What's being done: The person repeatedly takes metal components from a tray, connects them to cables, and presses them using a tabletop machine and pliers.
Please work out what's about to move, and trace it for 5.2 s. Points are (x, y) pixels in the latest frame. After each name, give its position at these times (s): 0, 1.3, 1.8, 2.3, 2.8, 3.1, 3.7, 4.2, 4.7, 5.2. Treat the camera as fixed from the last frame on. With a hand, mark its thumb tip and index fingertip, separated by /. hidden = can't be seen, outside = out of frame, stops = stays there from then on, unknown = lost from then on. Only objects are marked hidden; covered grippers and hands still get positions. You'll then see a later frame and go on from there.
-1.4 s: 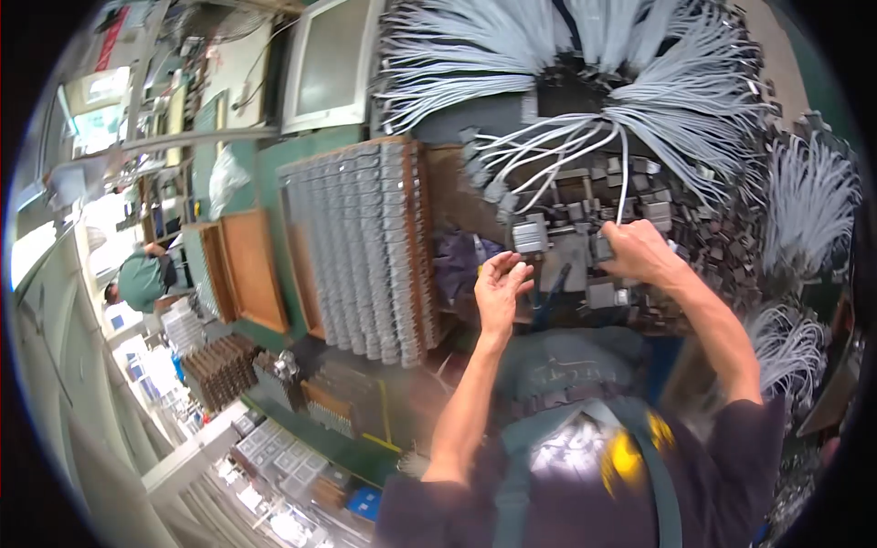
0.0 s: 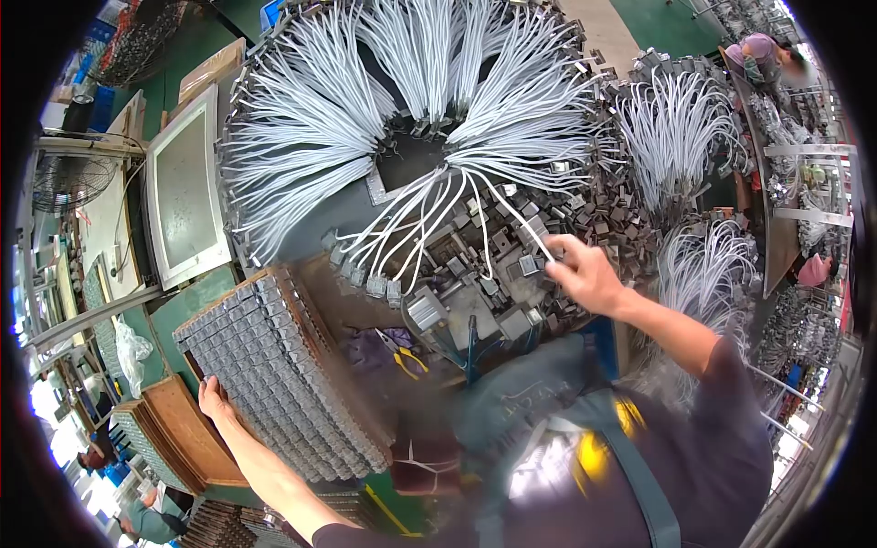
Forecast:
white cable with metal end: (515, 215) (515, 231) (513, 235) (512, 235) (507, 240) (504, 236) (503, 230) (481, 214) (469, 216) (469, 216)
small gray metal component: hidden (496, 323) (496, 324) (489, 323) (491, 336) (493, 336) (501, 306) (490, 281) stops
left hand: (212, 375)/(205, 372) (505, 341)/(496, 306) (513, 340)/(499, 302) (502, 338)/(489, 303) (506, 349)/(491, 316) (510, 347)/(489, 314) (495, 306)/(487, 301) (435, 309)/(415, 297) (187, 365)/(179, 369) (187, 347)/(175, 351)
right hand: (549, 265)/(549, 253) (522, 325)/(502, 302) (517, 324)/(489, 297) (514, 324)/(486, 297) (512, 329)/(489, 305) (505, 306)/(497, 299) (507, 329)/(511, 296) (495, 295)/(489, 272) (578, 180)/(569, 166) (576, 207)/(583, 202)

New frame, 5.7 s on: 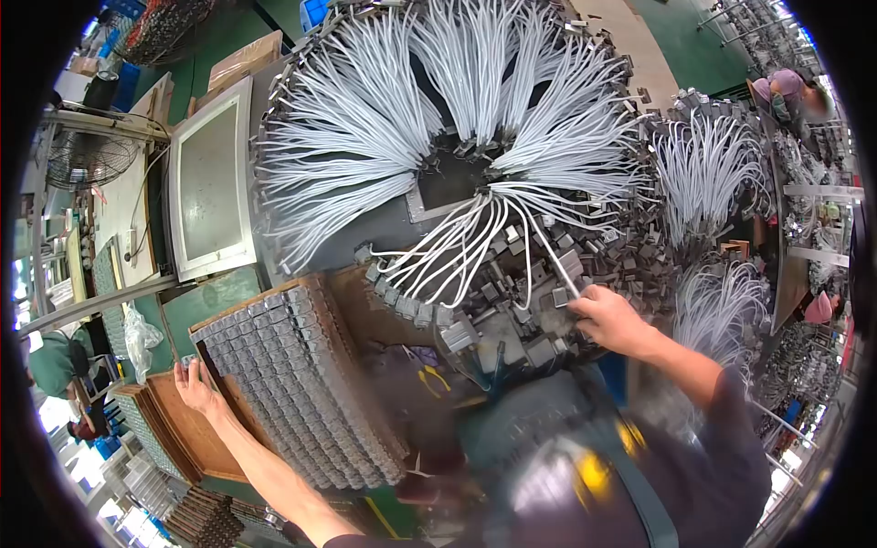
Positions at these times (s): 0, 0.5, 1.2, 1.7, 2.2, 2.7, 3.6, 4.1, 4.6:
white cable with metal end: (545, 247) (549, 248) (535, 251) (528, 248) (533, 251) (535, 253) (540, 263) (531, 255) (523, 251)
small gray metal component: (188, 363) (511, 325) (526, 332) (520, 334) (515, 327) (518, 331) (530, 347) (528, 327) (516, 312)
left hand: (191, 361)/(178, 360) (522, 338)/(511, 303) (528, 358)/(530, 325) (531, 353)/(520, 317) (525, 347)/(518, 310) (526, 350)/(524, 313) (536, 348)/(527, 338) (529, 324)/(517, 319) (525, 315)/(503, 308)
right hand: (579, 331)/(567, 301) (598, 313)/(593, 306) (550, 314)/(547, 298) (546, 332)/(531, 316) (542, 327)/(531, 312) (541, 327)/(531, 312) (543, 332)/(543, 327) (537, 348)/(542, 316) (536, 325)/(536, 303)

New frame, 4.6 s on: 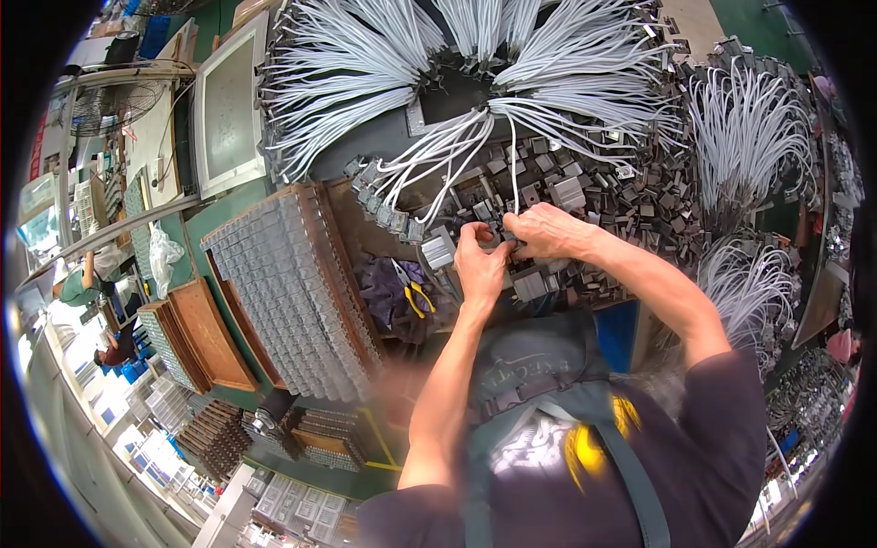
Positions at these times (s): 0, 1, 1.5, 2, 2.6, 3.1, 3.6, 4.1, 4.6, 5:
white cable with metal end: (514, 170) (512, 163) (512, 163) (512, 163) (512, 163) (512, 163) (512, 163) (512, 163) (512, 163) (464, 152)
white cable with metal end: hidden hidden hidden hidden (551, 156) (543, 177) (525, 167) (533, 171) (548, 175) (533, 172)
small gray metal component: hidden hidden hidden hidden hidden hidden (211, 247) (199, 246) (541, 229) (526, 252)
left hand: (509, 240)/(486, 229) (497, 242)/(471, 227) (497, 243)/(471, 227) (490, 245)/(465, 230) (458, 253)/(435, 233) (212, 272)/(201, 275) (212, 245)/(196, 252) (207, 248)/(192, 234) (539, 249)/(540, 211) (451, 246)/(456, 210)
right hand: (520, 252)/(523, 228) (826, 358)/(707, 479) (822, 358)/(711, 474) (587, 184)/(597, 175) (600, 190)/(606, 188) (592, 222)/(583, 221) (569, 293)/(557, 273) (592, 291)/(578, 271) (595, 291)/(582, 269) (540, 268)/(537, 240)

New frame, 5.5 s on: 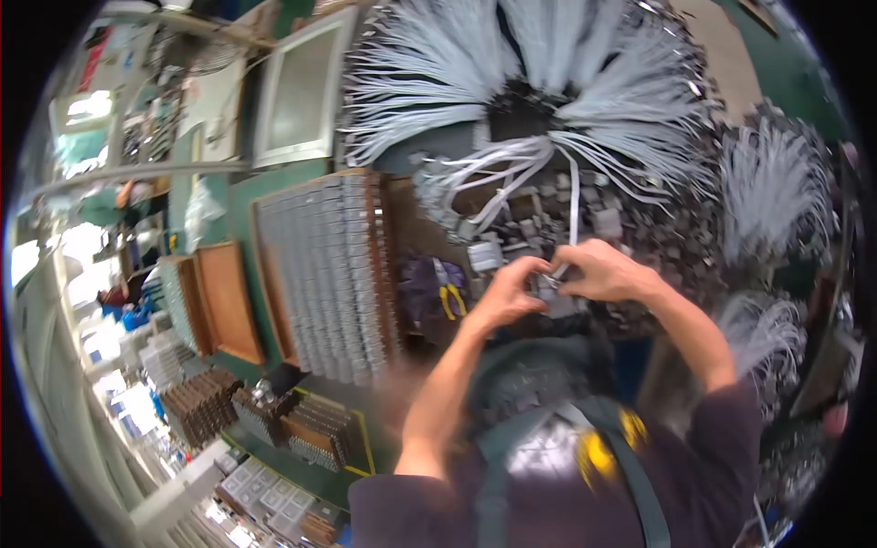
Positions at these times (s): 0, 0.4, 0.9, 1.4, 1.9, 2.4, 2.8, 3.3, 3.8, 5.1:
white cable with metal end: (574, 199) (574, 204) (573, 207) (575, 207) (571, 208) (574, 208) (574, 207) (565, 207) (574, 208) (559, 184)
small gray metal component: (547, 285) (542, 284) (538, 288) (540, 286) (539, 293) (540, 288) (543, 288) (537, 296) (546, 298) (536, 252)
left hand: (545, 307)/(548, 269) (546, 310)/(547, 275) (542, 310)/(546, 272) (542, 304)/(544, 267) (545, 312)/(547, 273) (548, 309)/(547, 270) (549, 308)/(550, 271) (553, 311)/(542, 276) (546, 301)/(543, 283) (534, 260)/(519, 249)
right hand: (565, 291)/(560, 269) (566, 291)/(557, 265) (564, 289)/(554, 264) (563, 285)/(554, 261) (564, 290)/(552, 266) (563, 289)/(552, 261) (565, 288)/(555, 263) (556, 284)/(548, 264) (560, 275)/(560, 274) (555, 256)/(553, 238)

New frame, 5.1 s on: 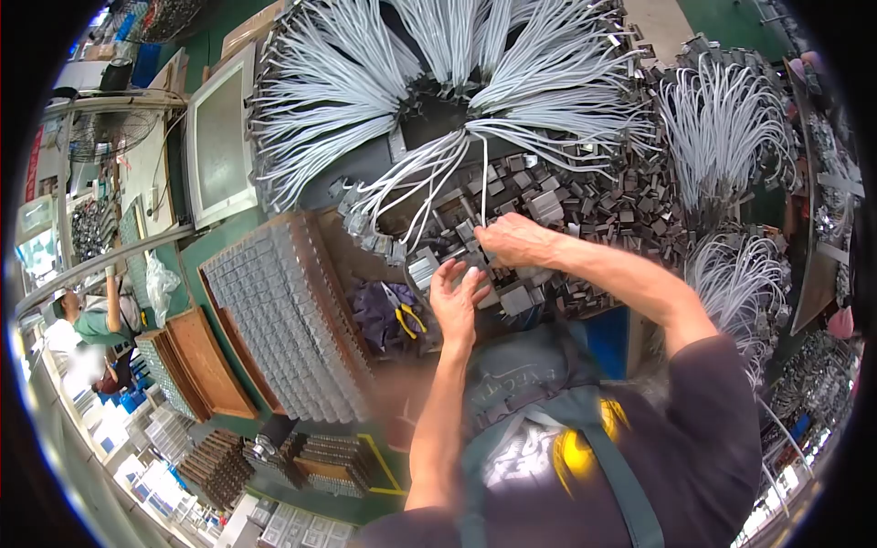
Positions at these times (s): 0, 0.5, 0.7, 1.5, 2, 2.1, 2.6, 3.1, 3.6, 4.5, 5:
white cable with metal end: (485, 178) (429, 200) stops
white cable with metal end: hidden hidden hidden (509, 180) (450, 196) (436, 209) (526, 174) (495, 164) (483, 185) (474, 195) (469, 193)
small gray metal component: hidden hidden hidden hidden (225, 311) (226, 308) (211, 316) (524, 245) (476, 275) (476, 290) (471, 297)
left hand: (472, 268)/(456, 258) (477, 269)/(466, 260) (475, 271)/(465, 263) (298, 292)/(286, 283) (224, 308)/(215, 306) (226, 305)/(219, 301) (212, 309)/(202, 308) (530, 263)/(524, 230) (466, 294)/(471, 257) (474, 312)/(474, 274) (487, 313)/(468, 282)
right hand: (497, 255)/(490, 237) (597, 150)/(601, 140) (597, 151)/(601, 140) (574, 231)/(573, 211) (513, 271)/(519, 261) (505, 286)/(510, 271) (597, 255)/(605, 235) (576, 264)/(546, 241) (499, 288)/(491, 264) (497, 297)/(493, 272) (485, 276)/(488, 276)

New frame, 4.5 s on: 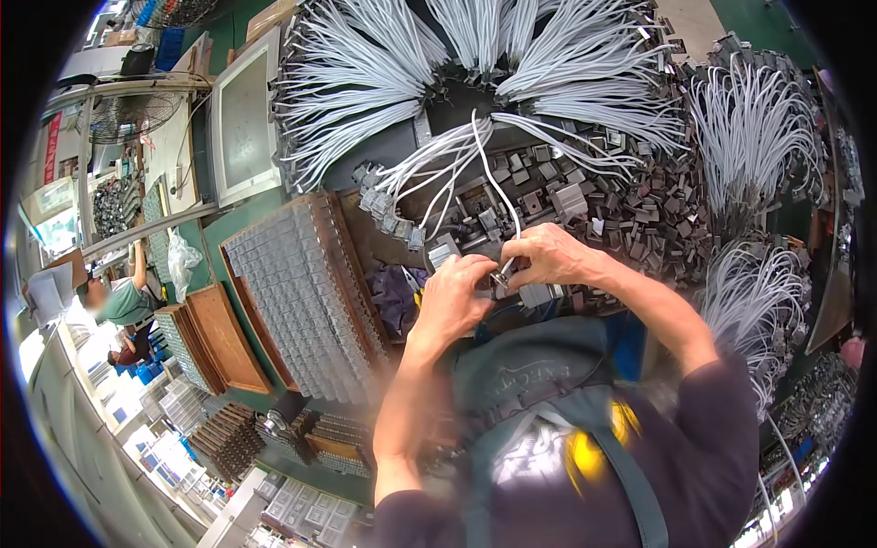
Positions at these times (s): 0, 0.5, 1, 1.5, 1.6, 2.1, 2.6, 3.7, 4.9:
white cable with metal end: (495, 185) (490, 182) (495, 181) (499, 182) (497, 175) (479, 167) stops
white cable with metal end: hidden hidden hidden hidden hidden hidden (553, 141) (538, 146) (542, 158)
small gray metal component: (493, 281) (489, 286) (506, 280) (521, 265) (519, 254) (494, 232) (507, 239) stops
left hand: (490, 302)/(492, 264) (503, 304)/(486, 272) (517, 290)/(499, 268) (517, 261)/(510, 257) (518, 250)/(510, 246) (504, 239)/(486, 232) (503, 244)/(481, 227) (241, 273)/(234, 269) (482, 267)/(467, 231)
right hand: (514, 289)/(511, 264) (503, 267)/(506, 267) (511, 263)/(512, 258) (517, 297)/(530, 255) (520, 279)/(533, 246) (517, 248)/(515, 234) (606, 181)/(613, 177) (594, 199)/(594, 190) (578, 215)/(567, 201)

